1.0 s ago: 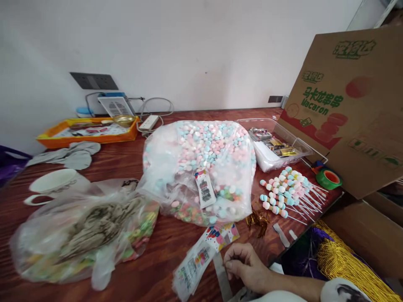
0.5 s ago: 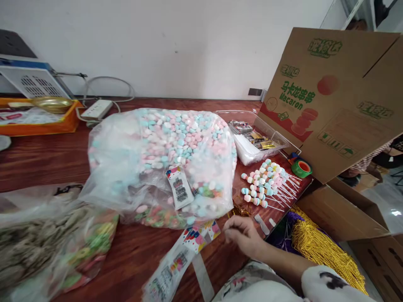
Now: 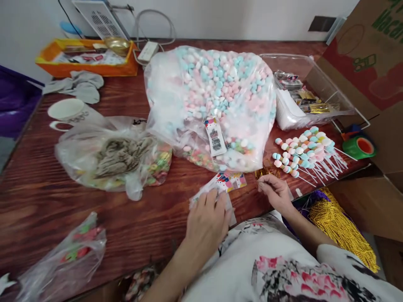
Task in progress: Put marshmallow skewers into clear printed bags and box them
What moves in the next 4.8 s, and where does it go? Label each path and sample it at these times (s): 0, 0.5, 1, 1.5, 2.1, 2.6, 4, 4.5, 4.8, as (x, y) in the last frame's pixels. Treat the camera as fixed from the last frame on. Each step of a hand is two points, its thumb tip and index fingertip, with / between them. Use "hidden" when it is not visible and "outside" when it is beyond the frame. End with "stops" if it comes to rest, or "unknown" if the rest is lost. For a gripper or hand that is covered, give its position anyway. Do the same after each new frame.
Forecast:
pastel marshmallow skewer: hidden hidden hidden (304, 154) (226, 187) (228, 190) (246, 191) (239, 200) (241, 202)
clear printed candy bag: (213, 190) (219, 189) (216, 187) (212, 191) (196, 197) (187, 198) (218, 216) (225, 218) (229, 219)
left hand: (227, 203)/(226, 193) (222, 197)/(223, 196) (218, 194)/(221, 195) (212, 195)/(214, 199) (210, 198)/(209, 204) (214, 202)/(213, 207) (232, 211)/(229, 215) (229, 218)/(231, 218) (227, 221)/(231, 220)
right hand: (262, 184)/(259, 188) (302, 165)/(296, 164) (310, 157)/(308, 161) (308, 160)/(308, 158) (255, 169)/(254, 172) (249, 168)/(250, 169) (264, 167)/(264, 171) (255, 176)/(254, 176) (252, 175)/(252, 176)

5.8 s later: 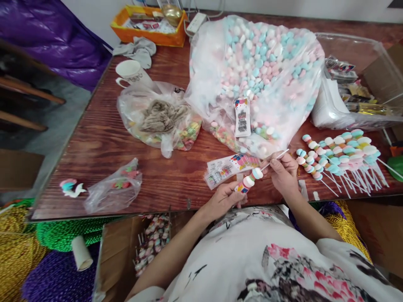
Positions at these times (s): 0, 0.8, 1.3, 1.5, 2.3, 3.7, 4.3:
pastel marshmallow skewer: (249, 181) (241, 190) (239, 177) (236, 183) (235, 184) (237, 204) (226, 213)
clear printed candy bag: (239, 190) (238, 193) (234, 181) (233, 187) (234, 186) (235, 207) (226, 213)
left hand: (243, 195)/(247, 194) (254, 204)/(255, 189) (248, 200)/(245, 175) (248, 199)/(240, 193) (245, 191)/(241, 187) (236, 244)/(234, 221) (244, 226)/(235, 216)
right hand: (271, 161)/(271, 162) (259, 174)/(261, 173) (255, 167)/(255, 166) (254, 170)/(254, 169) (243, 179)/(244, 184) (246, 182)/(247, 184) (237, 200)/(238, 203)

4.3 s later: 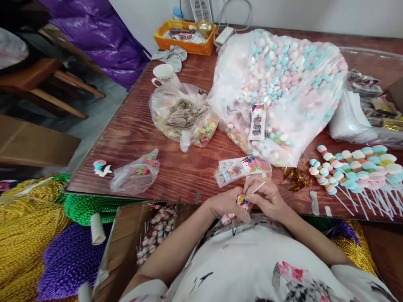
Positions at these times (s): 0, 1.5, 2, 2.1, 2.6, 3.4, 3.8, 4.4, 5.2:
pastel marshmallow skewer: (234, 210) (243, 184) (252, 185) (251, 189) (240, 201) (233, 202) hidden hidden (248, 192)
clear printed candy bag: (234, 210) (243, 184) (252, 186) (251, 190) (240, 201) (233, 202) hidden hidden (248, 192)
left hand: (251, 226)/(242, 215) (251, 186)/(253, 189) (244, 175)/(254, 167) (244, 177)/(250, 166) (246, 188)/(252, 188) (246, 189)/(246, 191) (248, 190)/(246, 195) (254, 203)/(248, 210) (256, 193)/(259, 193)
right hand: (247, 198)/(248, 202) (253, 180)/(245, 183) (252, 180)/(248, 182) (251, 179)/(248, 183) (245, 179)/(247, 188) (253, 182)/(251, 182) (253, 180)/(253, 187) (255, 199)/(256, 202) (285, 165)/(288, 168)

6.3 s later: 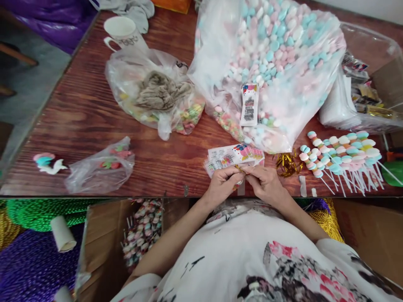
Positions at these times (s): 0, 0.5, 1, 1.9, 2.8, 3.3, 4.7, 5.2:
pastel marshmallow skewer: (238, 178) (244, 175) (227, 212) hidden (191, 176) hidden hidden hidden
clear printed candy bag: (238, 178) (246, 174) (228, 211) hidden (191, 174) hidden hidden hidden
gold twist tie: (239, 169) (248, 168) (250, 204) hidden hidden hidden hidden hidden
pastel marshmallow skewer: hidden hidden hidden hidden hidden hidden (297, 175) (276, 175)
left hand: (243, 175)/(243, 181) (250, 173)/(251, 180) (247, 210)/(247, 212) (254, 204)/(259, 201) (198, 214)/(210, 203) (214, 181)/(213, 170) (229, 167)/(233, 169) (226, 163)/(228, 163)
right hand: (249, 175)/(239, 171) (252, 177)/(253, 180) (258, 213)/(252, 214) (248, 171)/(247, 173) (195, 206)/(192, 213) (244, 194)/(238, 195) (342, 182)/(342, 176) (296, 180)/(291, 178)

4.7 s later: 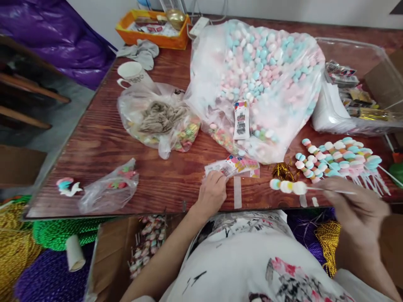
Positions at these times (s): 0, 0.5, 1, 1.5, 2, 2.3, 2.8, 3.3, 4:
pastel marshmallow skewer: (287, 186) (265, 188) (263, 185) (244, 167) (250, 173) (251, 182) (252, 181) (245, 185) (238, 189)
clear printed candy bag: (220, 169) (218, 167) (216, 169) (216, 170) (218, 171) (227, 180) (232, 186) (229, 190) (227, 187)
left hand: (224, 181)/(228, 183) (222, 177)/(225, 177) (226, 180)/(226, 180) (223, 180)/(221, 183) (224, 182)/(221, 186) (228, 188)/(226, 190) (230, 191)/(229, 193) (235, 191)/(237, 177) (238, 191)/(233, 191)
right hand: (332, 192)/(329, 186) (285, 192)/(279, 190) (282, 183)/(278, 184) (282, 163)/(283, 164) (286, 166)/(285, 168) (281, 169)/(280, 170) (285, 171)/(285, 171) (281, 171)/(279, 171) (263, 199)/(261, 199)

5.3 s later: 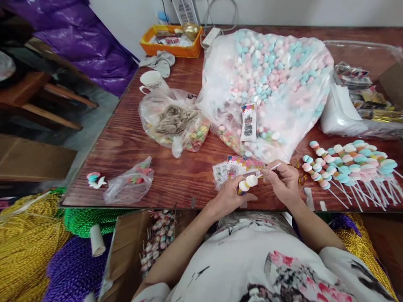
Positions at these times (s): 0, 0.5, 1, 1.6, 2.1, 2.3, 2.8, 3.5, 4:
pastel marshmallow skewer: (247, 183) (246, 185) (244, 182) (236, 173) (234, 172) (228, 179) (234, 181) (234, 185) (230, 175)
clear printed candy bag: (239, 190) (240, 188) (235, 195) (229, 181) (230, 177) (222, 181) (230, 186) (234, 190) (225, 177)
left hand: (256, 198)/(251, 184) (260, 198)/(255, 188) (252, 216)/(251, 197) (242, 189)/(237, 183) (239, 181)/(235, 177) (239, 189)/(235, 186) (244, 196)/(235, 191) (240, 193)/(241, 187) (230, 187)/(226, 189)
right hand: (263, 171)/(265, 177) (257, 174)/(261, 182) (266, 153)/(268, 162) (253, 154)/(255, 162) (252, 156)/(259, 168) (251, 170)/(253, 176) (248, 167)/(247, 168) (240, 178)/(242, 184) (250, 179)/(247, 178)

